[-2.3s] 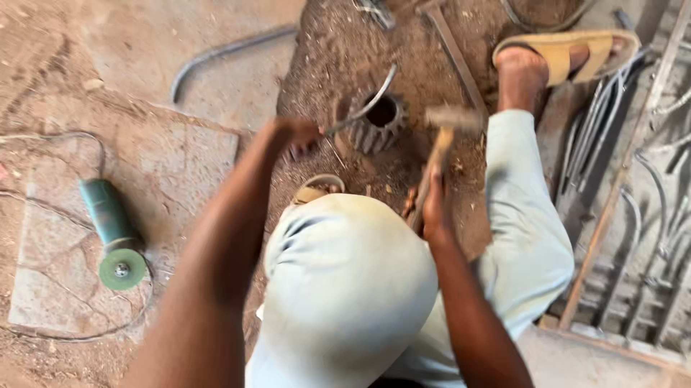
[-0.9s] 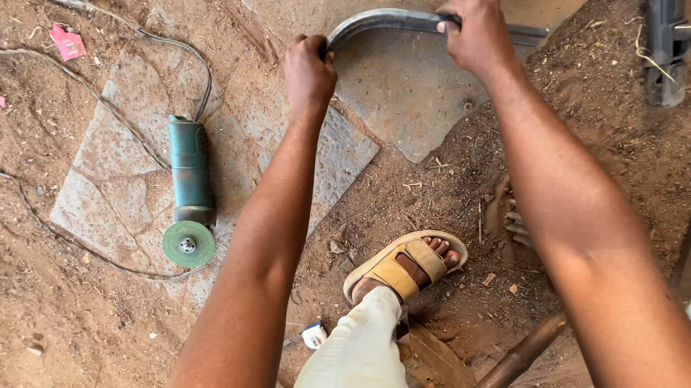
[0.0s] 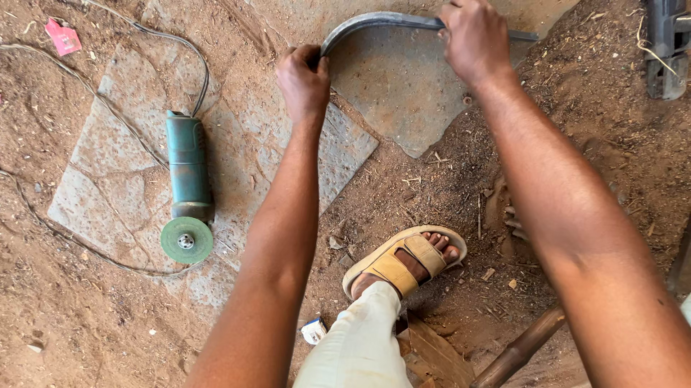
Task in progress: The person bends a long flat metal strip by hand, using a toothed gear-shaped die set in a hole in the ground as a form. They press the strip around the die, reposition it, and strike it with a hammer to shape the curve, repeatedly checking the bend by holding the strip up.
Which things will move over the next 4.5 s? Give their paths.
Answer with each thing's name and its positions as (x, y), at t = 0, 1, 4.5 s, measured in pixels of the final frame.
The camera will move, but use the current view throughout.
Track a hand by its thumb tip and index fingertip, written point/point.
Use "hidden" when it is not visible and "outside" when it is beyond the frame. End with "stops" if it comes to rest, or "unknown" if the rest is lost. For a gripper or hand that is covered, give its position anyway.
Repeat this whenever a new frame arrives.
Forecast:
curved flat metal strip: (410, 20) (413, 22) (431, 7)
left hand: (323, 58)/(320, 51) (320, 61)/(315, 55) outside
right hand: (446, 17)/(443, 13) (521, 36)/(536, 28) (434, 25)/(436, 3)

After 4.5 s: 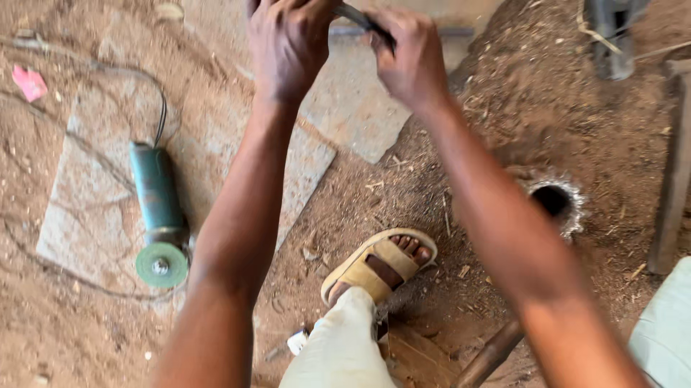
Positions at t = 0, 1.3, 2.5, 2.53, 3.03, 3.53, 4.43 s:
curved flat metal strip: (358, 17) (501, 209) (496, 205) (500, 205) (524, 190) (386, 84) (362, 29)
wooden-handled hammer: (499, 347) (542, 338) (588, 256) (590, 244) (521, 315) (482, 297) (482, 297)
left hand: (329, 4)/outside (457, 224)/(431, 242) (450, 220)/(431, 227) (451, 220)/(433, 226) (453, 220)/(449, 215) (333, 130)/(322, 82) (288, 54)/(282, 46)
right hand: (367, 33)/(365, 12) (536, 338)/(524, 335) (575, 279)/(594, 274) (559, 273)/(579, 264) (548, 299)/(554, 294) (421, 133)/(421, 117) (370, 28)/(369, 21)

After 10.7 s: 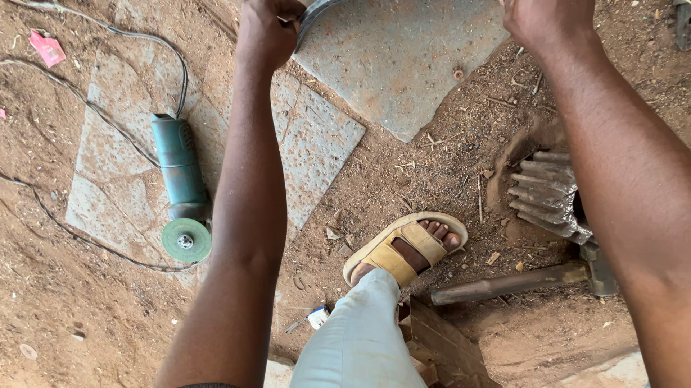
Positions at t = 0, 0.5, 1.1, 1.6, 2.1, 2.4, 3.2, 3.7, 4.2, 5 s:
curved flat metal strip: (320, 4) outside (581, 205) (526, 212) (522, 206) (526, 206) (520, 199) (532, 193) (525, 201) (522, 211)
wooden-handled hammer: (537, 280) (537, 280) (537, 280) (537, 280) (526, 285) (571, 330) outside (629, 313) outside (576, 312)
left hand: (291, 10)/(305, 6) (371, 100)/(374, 86) (478, 231)/(471, 222) (473, 216)/(459, 216) (476, 211)/(459, 213) (479, 207)/(464, 207) (476, 206)/(459, 205) (476, 204)/(456, 197) (480, 203)/(465, 199) (487, 209)/(466, 206)

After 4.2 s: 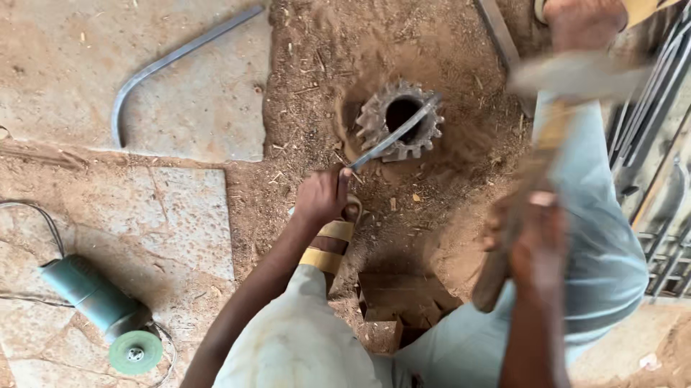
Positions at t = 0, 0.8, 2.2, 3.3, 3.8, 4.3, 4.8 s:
curved flat metal strip: (381, 145) (375, 156) (361, 163) (405, 96) (382, 107) (381, 125) (377, 124)
wooden-handled hammer: (534, 172) (463, 204) (474, 150) (454, 169) (467, 173) (438, 128) (428, 130)
left hand: (348, 168)/(344, 171) (347, 170)/(337, 178) (337, 184)/(329, 187) (401, 82)/(434, 85) (378, 148)/(362, 158) (367, 163)/(360, 170) (363, 164)/(357, 170)
right hand: (545, 195)/(514, 194) (467, 190)/(459, 193) (471, 163)/(473, 165) (452, 182)/(454, 189) (469, 197)/(463, 197) (442, 151)/(443, 154) (441, 151)/(453, 139)

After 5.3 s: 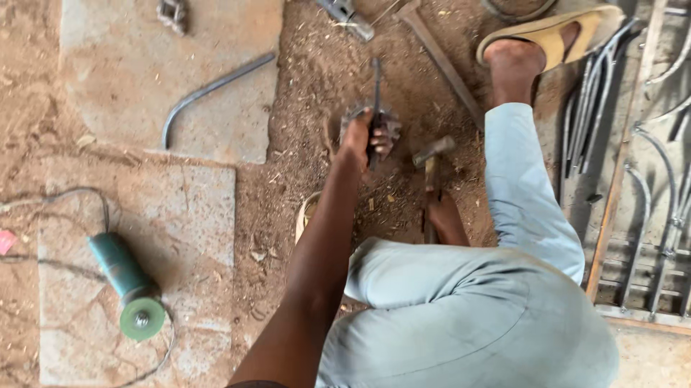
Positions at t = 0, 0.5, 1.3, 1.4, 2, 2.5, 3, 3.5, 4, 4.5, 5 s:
curved flat metal strip: (376, 113) (381, 94) (382, 98) (382, 98) (384, 116) (370, 124) (357, 137) (353, 147) (350, 158) (353, 167) (356, 157)
wooden-handled hammer: (432, 186) (431, 184) (429, 185) (429, 185) (430, 186) (429, 185) (443, 163) (400, 136) (394, 134) (396, 129) (412, 130)
left hand: (369, 110)/(393, 119) (372, 90)/(389, 94) (376, 97)/(390, 101) (377, 98)/(390, 101) (376, 126)/(383, 141) (361, 149)/(367, 168) (334, 175)/(331, 183) (333, 186)/(329, 192) (321, 200)/(313, 203) (317, 217)/(311, 219) (331, 197)/(330, 212)
right hand: (429, 183)/(425, 196) (426, 189)/(427, 195) (423, 191)/(425, 201) (423, 191)/(423, 199) (423, 190)/(424, 200) (423, 191)/(421, 202) (439, 181)/(438, 184) (395, 155)/(408, 151) (395, 134)/(409, 131) (392, 140)/(401, 141) (409, 135)/(413, 135)

